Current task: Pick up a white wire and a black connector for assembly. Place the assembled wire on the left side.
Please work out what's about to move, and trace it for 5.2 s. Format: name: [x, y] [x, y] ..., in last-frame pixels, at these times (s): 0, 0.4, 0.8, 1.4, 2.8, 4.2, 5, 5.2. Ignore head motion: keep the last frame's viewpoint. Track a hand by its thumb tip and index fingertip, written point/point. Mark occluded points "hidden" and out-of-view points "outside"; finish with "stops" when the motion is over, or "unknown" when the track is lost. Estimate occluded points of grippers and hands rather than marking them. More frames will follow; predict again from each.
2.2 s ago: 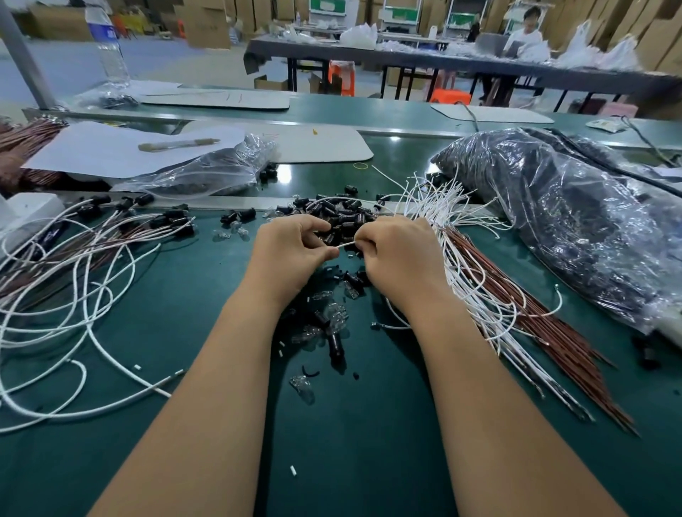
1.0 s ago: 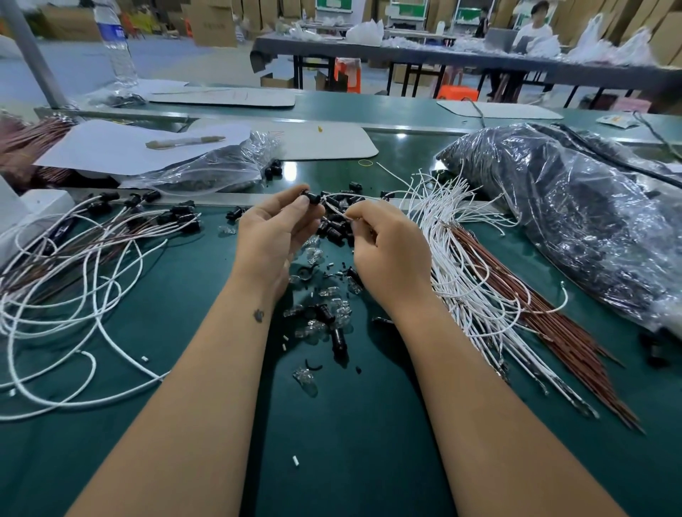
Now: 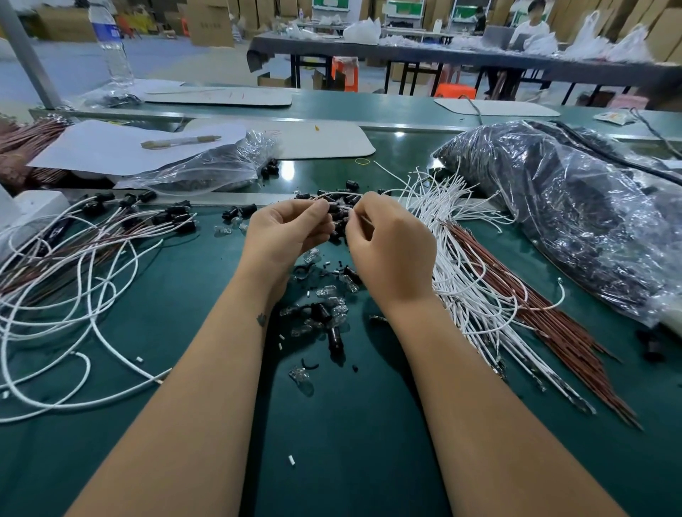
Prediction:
white wire: [343, 195] [352, 197] [348, 200] [340, 212] [341, 194] [347, 194] [381, 268] [351, 192]
black connector: [326, 209] [332, 215] [337, 218] [329, 216] [327, 211] [315, 210] hidden hidden
black connector: hidden hidden hidden hidden hidden hidden [369, 260] [331, 206]
left hand: [324, 205]/[326, 209] [332, 224]/[331, 203] [335, 228]/[336, 206] [333, 213]/[331, 211] [326, 207]/[328, 208] [308, 205]/[308, 202] [368, 260]/[375, 249] [336, 212]/[332, 192]
right hand: [358, 209]/[359, 225] [359, 214]/[362, 232] [357, 214]/[360, 230] [355, 211]/[356, 223] [339, 213]/[338, 221] [360, 198]/[352, 218] [389, 193]/[384, 202] [361, 200]/[356, 201]

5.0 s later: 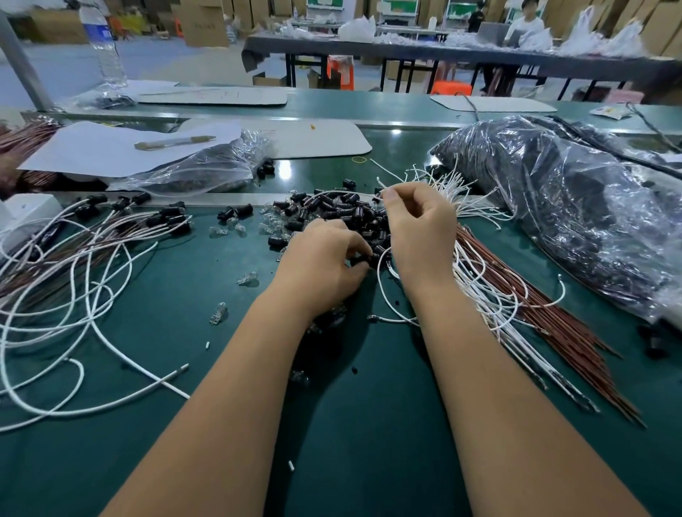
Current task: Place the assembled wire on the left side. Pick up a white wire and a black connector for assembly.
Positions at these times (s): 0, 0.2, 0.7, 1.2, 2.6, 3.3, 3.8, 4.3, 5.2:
white wire: [380, 267] [348, 190] [340, 212] [353, 195] [337, 213] [344, 220] [355, 212] stops
black connector: [368, 259] [328, 204] [316, 196] [342, 208] [326, 216] [326, 212] [314, 205] [322, 207] [327, 203]
left hand: [366, 259]/[374, 248] [333, 211]/[329, 190] [310, 201]/[317, 182] [333, 213]/[335, 203] [328, 212]/[328, 213] [324, 209]/[330, 213] [307, 211]/[312, 195] [314, 207]/[309, 184] [321, 205]/[321, 199]
right hand: [387, 190]/[382, 200] [358, 198]/[354, 199] [339, 214]/[333, 215] [359, 203]/[362, 218] [344, 215]/[344, 218] [339, 218]/[341, 217] [359, 209]/[356, 212] [352, 212]/[349, 216] [349, 211]/[349, 215]

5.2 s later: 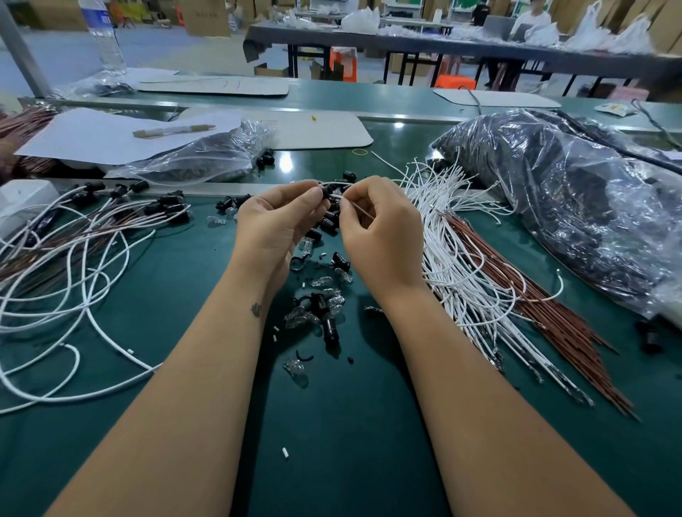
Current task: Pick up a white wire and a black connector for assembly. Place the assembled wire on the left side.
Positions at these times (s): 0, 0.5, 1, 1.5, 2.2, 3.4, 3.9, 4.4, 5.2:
white wire: [352, 204] [352, 205] [343, 199] [338, 206] [342, 205] [315, 203] [312, 190] [320, 190] [250, 265]
black connector: [325, 193] [334, 203] [331, 203] [329, 207] [337, 213] [337, 211] [333, 211] [369, 194] [344, 188]
left hand: [319, 195]/[319, 189] [329, 206]/[327, 189] [330, 209]/[306, 179] [330, 217]/[327, 199] [333, 217]/[335, 203] [331, 223]/[323, 191] [321, 207]/[318, 183] [269, 196]/[286, 164] [328, 216]/[331, 158]
right hand: [347, 202]/[347, 206] [345, 200]/[345, 204] [360, 204]/[343, 181] [362, 218]/[345, 185] [355, 214]/[356, 185] [355, 216]/[340, 186] [332, 216]/[329, 204] [384, 199]/[377, 193] [370, 200]/[357, 178]

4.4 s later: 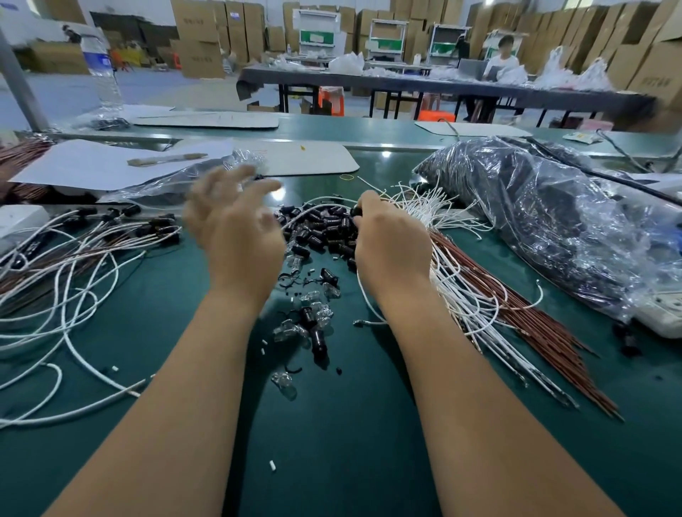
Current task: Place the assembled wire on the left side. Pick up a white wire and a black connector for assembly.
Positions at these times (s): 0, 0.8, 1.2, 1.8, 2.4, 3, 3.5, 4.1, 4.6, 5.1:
white wire: [309, 209] [241, 281] [298, 220] [313, 220] [276, 223] [277, 222] [277, 223] [294, 225] stops
black connector: [356, 211] [332, 206] [331, 220] [324, 219] [305, 216] [310, 216] [310, 211] [324, 213] [326, 214] [323, 219]
left hand: [260, 214]/[276, 184] [317, 232]/[319, 178] [259, 227]/[276, 221] [314, 223]/[316, 217] [295, 218]/[297, 215] [299, 219]/[301, 214] [301, 215]/[304, 213] [315, 219]/[316, 216] [314, 220]/[318, 219] [319, 226]/[313, 223]
right hand: [370, 216]/[364, 210] [357, 216]/[343, 196] [347, 227]/[335, 216] [332, 215]/[331, 215] [330, 222]/[330, 209] [337, 214]/[334, 212] [337, 206]/[336, 209] [338, 204]/[335, 208] [339, 204]/[337, 211] [340, 217]/[333, 219]

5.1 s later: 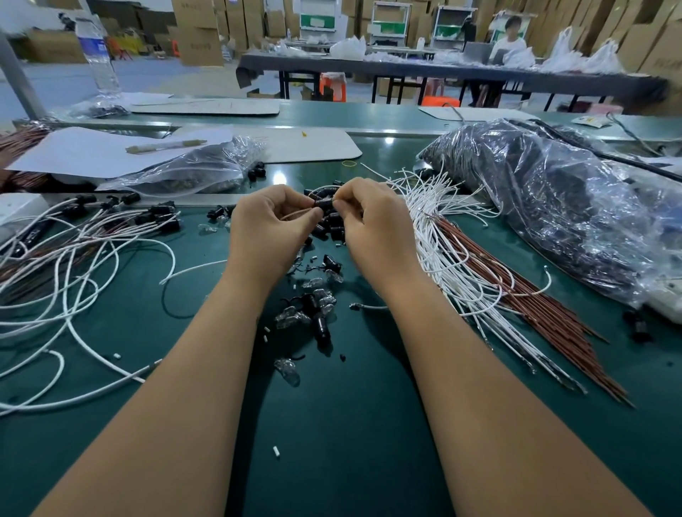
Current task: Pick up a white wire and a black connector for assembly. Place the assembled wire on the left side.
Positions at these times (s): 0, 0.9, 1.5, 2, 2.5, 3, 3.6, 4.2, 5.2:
white wire: [295, 213] [306, 212] [323, 220] [341, 229] [328, 226] [326, 223] [278, 209] [276, 213] [287, 218]
black connector: [325, 205] [337, 201] [360, 212] [373, 222] [361, 218] [360, 213] [309, 190] [309, 199] [320, 204]
brown wire: hidden hidden hidden hidden [463, 232] [485, 169] [414, 175] [414, 178] [384, 184]
left hand: [321, 212]/[314, 209] [332, 208]/[337, 204] [353, 211]/[350, 219] [366, 223]/[366, 230] [351, 219]/[350, 228] [349, 213]/[349, 222] [299, 196]/[300, 202] [301, 201]/[303, 202] [309, 209]/[312, 210]
right hand: [341, 202]/[335, 205] [341, 186]/[335, 188] [433, 179]/[416, 186] [485, 241]/[487, 237] [468, 240]/[475, 230] [484, 160]/[478, 166] [380, 179]/[379, 176] [374, 188]/[368, 184] [341, 200]/[329, 197]

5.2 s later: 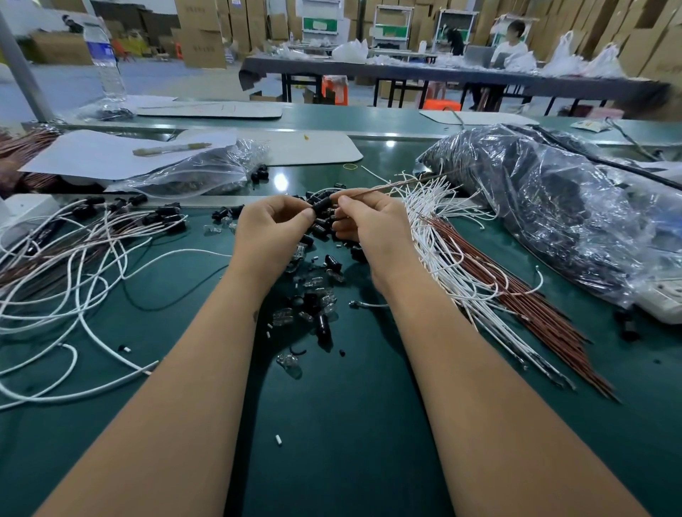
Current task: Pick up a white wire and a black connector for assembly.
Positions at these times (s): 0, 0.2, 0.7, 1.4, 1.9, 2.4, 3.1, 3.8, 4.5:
white wire: [290, 219] [291, 216] [267, 220] [292, 217] [300, 226] [295, 223] stops
black connector: [322, 206] [323, 205] [343, 202] [340, 205] [330, 208] stops
brown wire: [384, 187] [374, 190] [305, 210] [274, 233] [266, 250] [261, 254] [259, 256] [260, 252] [261, 249]
left hand: [312, 210]/[315, 212] [311, 209]/[315, 210] [241, 223]/[243, 226] [304, 210]/[308, 214] [318, 215]/[319, 218] [314, 212]/[316, 221] [317, 224]/[320, 219] [319, 220]/[320, 226] [316, 219]/[314, 218]
right hand: [342, 202]/[330, 199] [338, 200]/[324, 194] [349, 196]/[346, 197] [353, 194]/[348, 202] [346, 199]/[343, 202] [342, 200]/[338, 201] [336, 206]/[333, 200] [325, 212]/[327, 205] [348, 197]/[344, 198]

